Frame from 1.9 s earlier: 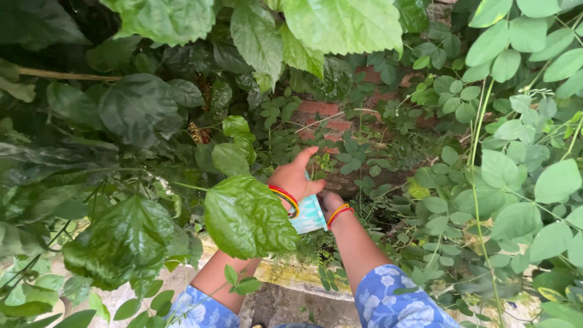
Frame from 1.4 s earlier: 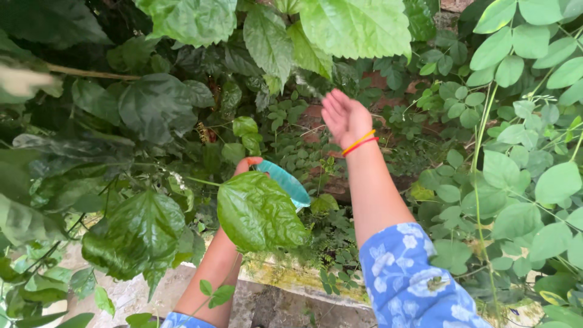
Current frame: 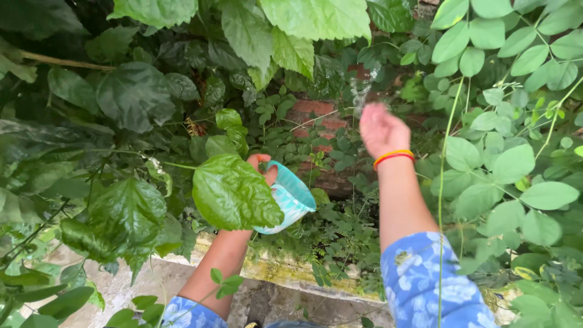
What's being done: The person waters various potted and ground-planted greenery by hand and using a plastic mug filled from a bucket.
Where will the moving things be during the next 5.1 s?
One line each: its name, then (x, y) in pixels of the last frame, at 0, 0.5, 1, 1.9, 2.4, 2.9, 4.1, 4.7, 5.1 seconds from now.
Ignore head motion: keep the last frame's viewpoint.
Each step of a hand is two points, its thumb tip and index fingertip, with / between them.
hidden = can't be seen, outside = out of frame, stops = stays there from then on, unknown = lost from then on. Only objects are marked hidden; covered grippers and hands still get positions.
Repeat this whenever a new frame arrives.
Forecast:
turquoise patterned plastic mug: (286, 197) (295, 201) (304, 213) (304, 193) (301, 209) (290, 191) (298, 190) (281, 182) (292, 187)
left hand: (276, 169)/(269, 161) (285, 175)/(279, 158) (309, 171)/(309, 150) (290, 166)/(284, 148) (321, 174)/(323, 154) (270, 165)/(264, 148) (286, 160)/(285, 138) (259, 164)/(252, 146) (318, 174)/(326, 153)
right hand: (383, 111)/(380, 104) (325, 185)/(317, 187) (312, 195)/(302, 195) (328, 181)/(320, 184) (322, 196)/(314, 198) (375, 119)/(371, 121) (316, 191)/(305, 189) (329, 136)/(322, 136) (323, 193)/(315, 191)

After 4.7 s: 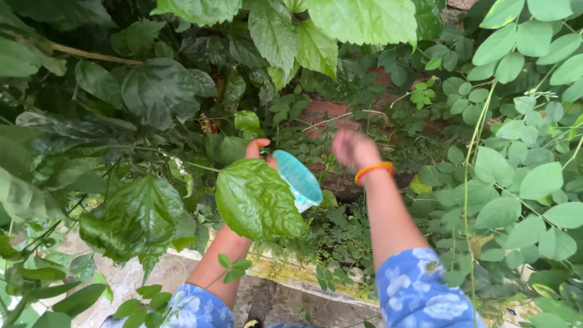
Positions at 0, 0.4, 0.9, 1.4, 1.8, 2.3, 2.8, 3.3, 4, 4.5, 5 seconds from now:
turquoise patterned plastic mug: (296, 182) (306, 188) (320, 184) (316, 195) (299, 218) (247, 270) outside outside outside outside outside
left hand: (274, 163)/(268, 144) (334, 176)/(344, 155) (307, 153)/(304, 136) (290, 171)/(284, 158) (263, 212)/(261, 205) (217, 288)/(201, 276) outside outside outside outside outside
right hand: (345, 137)/(337, 137) (334, 194)/(326, 192) (388, 140)/(381, 131) (358, 171)/(348, 172) (326, 189)/(310, 194) (267, 240)/(260, 234) outside outside outside outside outside

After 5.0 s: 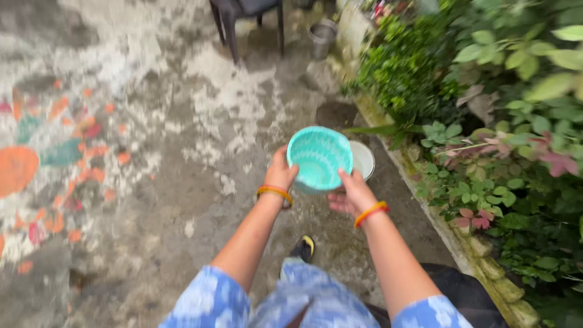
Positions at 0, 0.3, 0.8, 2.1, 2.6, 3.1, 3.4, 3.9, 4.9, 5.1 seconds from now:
turquoise patterned plastic mug: (320, 159) (333, 128) (352, 121) (351, 169) (351, 168) (348, 172) (347, 174) (352, 180) (349, 99) (336, 68)
left hand: (294, 169)/(286, 152) (314, 136)/(305, 120) (334, 129)/(330, 115) (338, 157)/(338, 147) (341, 157)/(340, 147) (340, 159)/(338, 150) (339, 159)/(337, 150) (336, 157)/(334, 150) (335, 107)/(327, 112) (325, 77)/(318, 86)
right hand: (339, 171)/(342, 172) (344, 138)/(350, 139) (357, 132)/(361, 130) (349, 169)/(356, 169) (346, 172)/(352, 173) (346, 183)/(348, 179) (350, 182)/(366, 180) (350, 189)/(351, 191) (347, 115)/(350, 116) (338, 83)/(341, 82)

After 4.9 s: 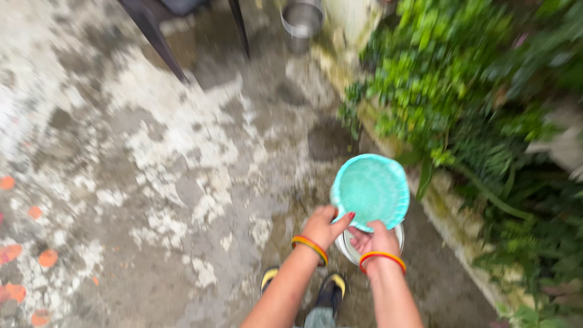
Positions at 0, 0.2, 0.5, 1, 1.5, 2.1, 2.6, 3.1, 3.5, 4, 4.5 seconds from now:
turquoise patterned plastic mug: (370, 192) (352, 174) (302, 127) (114, 83) (111, 49) outside outside outside outside outside outside
left hand: (350, 217)/(337, 217) (335, 203)/(324, 209) (287, 159)/(277, 172) (28, 105)/(81, 144) outside/(38, 80) outside outside outside outside outside outside
right hand: (371, 222)/(372, 214) (359, 207)/(361, 193) (325, 160)/(321, 171) (238, 37)/(228, 60) outside outside outside outside outside outside outside

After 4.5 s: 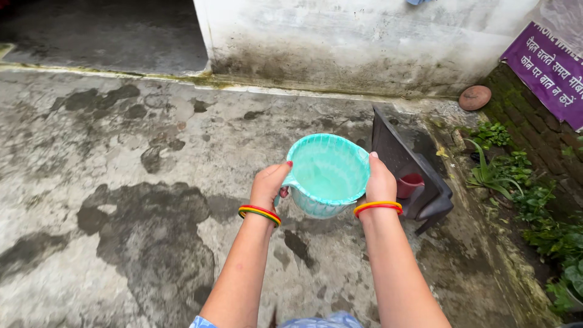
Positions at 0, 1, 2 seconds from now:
turquoise patterned plastic mug: (327, 174) (338, 47) (397, 10)
left hand: (290, 163)/(292, 175) (317, 39)/(317, 47) (384, 0)/(382, 7)
right hand: (374, 154)/(360, 155) (368, 34)/(361, 38) (424, 7)/(418, 8)

